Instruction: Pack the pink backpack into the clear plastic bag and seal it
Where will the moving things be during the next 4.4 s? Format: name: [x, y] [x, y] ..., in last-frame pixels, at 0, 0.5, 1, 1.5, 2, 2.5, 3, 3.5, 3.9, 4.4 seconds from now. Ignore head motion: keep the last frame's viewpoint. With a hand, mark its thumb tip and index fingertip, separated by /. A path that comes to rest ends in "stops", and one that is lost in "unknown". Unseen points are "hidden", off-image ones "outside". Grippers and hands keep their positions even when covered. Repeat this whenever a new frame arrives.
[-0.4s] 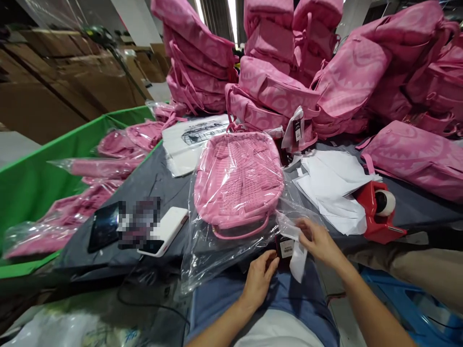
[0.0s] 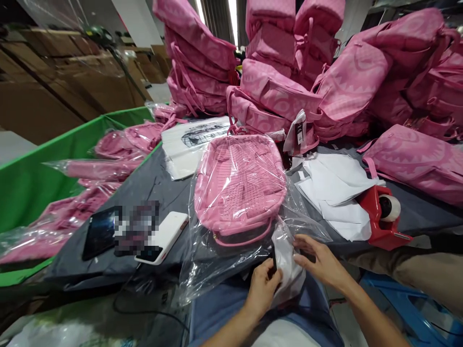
clear plastic bag containing pink backpack: [239, 198] [239, 198] [239, 198] [239, 198] [239, 198] [250, 195] [262, 187] [249, 194] [247, 205] [251, 211]
dark hang tag with white tissue wrap: [287, 265] [291, 280] [293, 270] [294, 248] [295, 285] [303, 283] [318, 195] hidden hidden hidden
left hand: [291, 263]/[293, 266] [285, 266]/[290, 263] [291, 264]/[294, 260] [290, 268]/[296, 254] [297, 269]/[292, 268] [293, 268]/[312, 267] unknown
right hand: [288, 256]/[288, 237] [301, 267]/[287, 252] [302, 274]/[297, 257] [306, 265]/[302, 259] [305, 291]/[296, 276] [307, 223]/[302, 216] [340, 196]/[326, 187] [312, 223]/[311, 210] [331, 244]/[332, 246] [337, 255]/[343, 257]

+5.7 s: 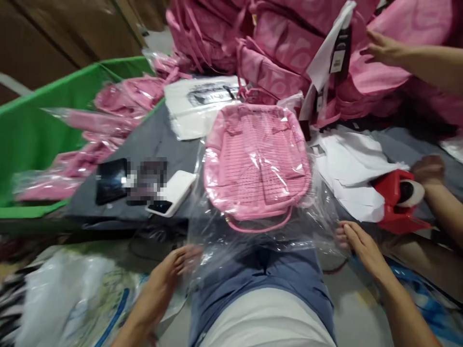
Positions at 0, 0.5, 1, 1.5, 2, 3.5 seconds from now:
clear plastic bag containing pink backpack: [258, 183] [277, 181] [266, 180] [265, 183] [265, 178] [263, 173]
left hand: [184, 259]/[194, 254] [186, 243]/[191, 247] [186, 260]/[187, 244] [170, 256]/[184, 252] [175, 217]/[184, 218] [250, 212]/[238, 219]

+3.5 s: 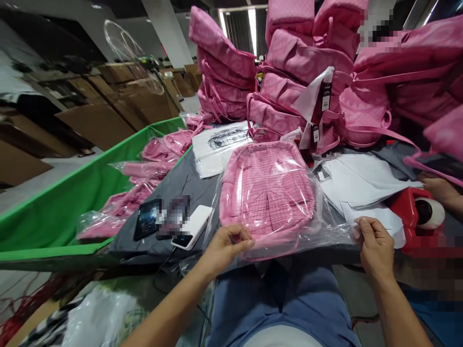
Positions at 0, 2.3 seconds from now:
right hand: [361, 217]/[356, 222] [415, 240]/[418, 256]

